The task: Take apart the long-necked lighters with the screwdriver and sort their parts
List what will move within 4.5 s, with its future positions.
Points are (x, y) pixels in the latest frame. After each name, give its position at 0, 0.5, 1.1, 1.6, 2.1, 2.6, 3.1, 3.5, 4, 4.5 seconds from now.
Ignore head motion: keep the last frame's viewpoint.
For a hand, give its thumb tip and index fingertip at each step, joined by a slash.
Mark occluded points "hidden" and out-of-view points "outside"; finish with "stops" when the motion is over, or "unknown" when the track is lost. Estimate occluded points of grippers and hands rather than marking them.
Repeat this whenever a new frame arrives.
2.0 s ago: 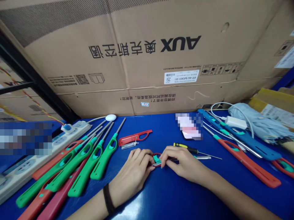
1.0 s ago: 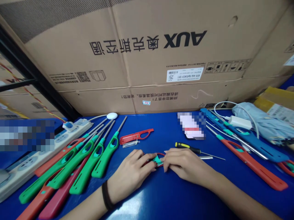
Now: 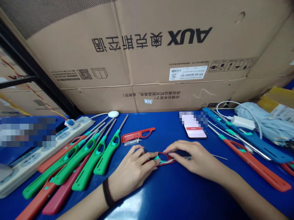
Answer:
red long-necked lighter body with teal trigger: (164, 159) (163, 160) (160, 159) (162, 160) (163, 159) (160, 160) (158, 160) (157, 159) (160, 161) (162, 161)
small clear fuel canister: (132, 142) (132, 142) (132, 142) (132, 142) (132, 142) (132, 142) (132, 143) (131, 144) (134, 151) (148, 159)
left hand: (156, 167)/(160, 164) (156, 168)/(159, 161) (155, 170)/(156, 157) (155, 169)/(156, 158) (152, 170)/(155, 156) (151, 171)/(151, 162) (133, 141)/(131, 140) (134, 146)/(132, 142) (140, 150)/(137, 148) (150, 159)/(150, 158)
right hand: (172, 154)/(165, 154) (169, 163)/(165, 159) (165, 162)/(162, 162) (168, 171)/(158, 158) (182, 164)/(180, 155) (165, 164)/(164, 164) (159, 169)/(155, 166) (160, 164)/(157, 165) (161, 166)/(158, 166) (162, 167)/(159, 165)

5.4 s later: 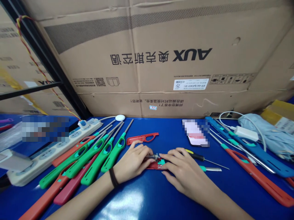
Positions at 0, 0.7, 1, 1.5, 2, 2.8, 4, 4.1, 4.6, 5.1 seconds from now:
red long-necked lighter body with teal trigger: (162, 164) (164, 167) (164, 166) (166, 168) (165, 168) (160, 169) (167, 171) stops
small clear fuel canister: (152, 157) (153, 159) (154, 159) (154, 160) (154, 161) (155, 162) (148, 167) (148, 168) (151, 165) (150, 167)
left hand: (152, 159)/(152, 158) (155, 162)/(154, 160) (155, 162)/(154, 160) (156, 162)/(155, 162) (156, 163)/(155, 163) (156, 163)/(155, 162) (152, 171)/(153, 168) (152, 173)/(155, 168) (148, 159)/(154, 164) (151, 170)/(157, 167)
right hand: (164, 171)/(160, 170) (165, 172)/(164, 174) (164, 172)/(161, 175) (164, 172)/(164, 172) (165, 174)/(164, 173) (162, 166)/(163, 167) (166, 172)/(163, 173) stops

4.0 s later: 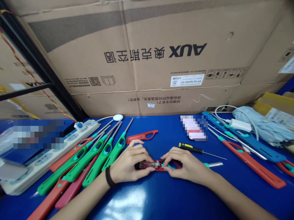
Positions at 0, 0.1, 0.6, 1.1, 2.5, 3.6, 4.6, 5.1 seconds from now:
red long-necked lighter body with teal trigger: (169, 166) (168, 167) (168, 168) (168, 168) (168, 169) (169, 170) (160, 171) (167, 166)
small clear fuel canister: (150, 164) (150, 165) (152, 162) (152, 164) (150, 166) (150, 167) (147, 171) (150, 168)
left hand: (154, 168)/(155, 164) (154, 169)/(156, 165) (149, 156)/(155, 161) (153, 167)/(158, 163) (151, 170)/(156, 168) (152, 170)/(155, 167) (151, 175)/(155, 173) (154, 171)/(158, 168)

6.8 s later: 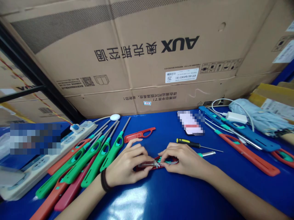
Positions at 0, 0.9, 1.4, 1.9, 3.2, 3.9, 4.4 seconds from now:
red long-necked lighter body with teal trigger: (164, 162) (165, 161) (165, 161) (164, 160) (160, 158) (164, 157) (164, 156)
left hand: (150, 166)/(156, 163) (151, 165)/(157, 163) (152, 163)/(157, 162) (152, 164)/(157, 162) (151, 162)/(156, 159) (150, 161)/(156, 158) (148, 160)/(151, 159)
right hand: (165, 164)/(161, 164) (164, 163)/(161, 164) (164, 164)/(161, 163) (162, 161)/(160, 163) (162, 160)/(161, 162) (162, 165)/(161, 156) (164, 162)/(161, 154)

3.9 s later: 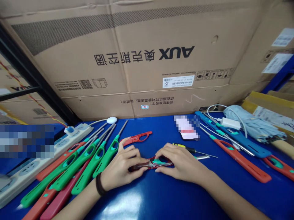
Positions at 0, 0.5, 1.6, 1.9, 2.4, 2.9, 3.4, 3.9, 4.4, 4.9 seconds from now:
small clear fuel canister: (143, 165) (141, 164) (141, 162) (142, 161) (142, 160) (143, 161) (143, 163) (149, 165) hidden hidden
left hand: (145, 167)/(151, 163) (143, 166)/(147, 164) (150, 162)/(150, 155) (151, 163)/(151, 159) (151, 169)/(151, 157) (148, 164)/(149, 159) (152, 166)/(149, 162) (154, 166)/(161, 160) (156, 168)/(166, 166) (156, 167)/(167, 166)
right hand: (157, 171)/(157, 162) (159, 168)/(156, 160) (159, 168)/(157, 161) (160, 168)/(157, 162) (159, 168)/(156, 161) (162, 166)/(158, 159) (161, 173)/(158, 159) (186, 152)/(183, 150) (181, 169)/(173, 165) (182, 167)/(172, 168)

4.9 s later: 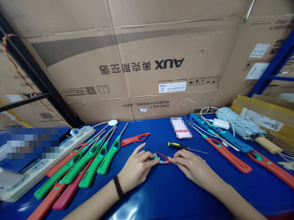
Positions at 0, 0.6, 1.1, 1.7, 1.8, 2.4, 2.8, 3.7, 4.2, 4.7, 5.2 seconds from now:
red lighter casing half: (136, 139) (136, 139) (136, 139) (136, 139) (136, 139) (138, 138) (153, 152) (152, 158) stops
left hand: (153, 162)/(163, 161) (154, 163)/(163, 161) (155, 163)/(163, 161) (153, 165)/(160, 155) (146, 155)/(150, 146) (135, 139)/(136, 140) (150, 150)/(155, 149) (148, 167)/(149, 155) stops
right hand: (176, 162)/(168, 163) (176, 159)/(171, 160) (176, 161)/(174, 163) (176, 162)/(173, 162) (176, 162)/(171, 157) (185, 162)/(182, 164) (166, 157)/(158, 145) (164, 161)/(163, 159) (166, 165)/(163, 162) (167, 164)/(164, 163) (170, 164)/(165, 163)

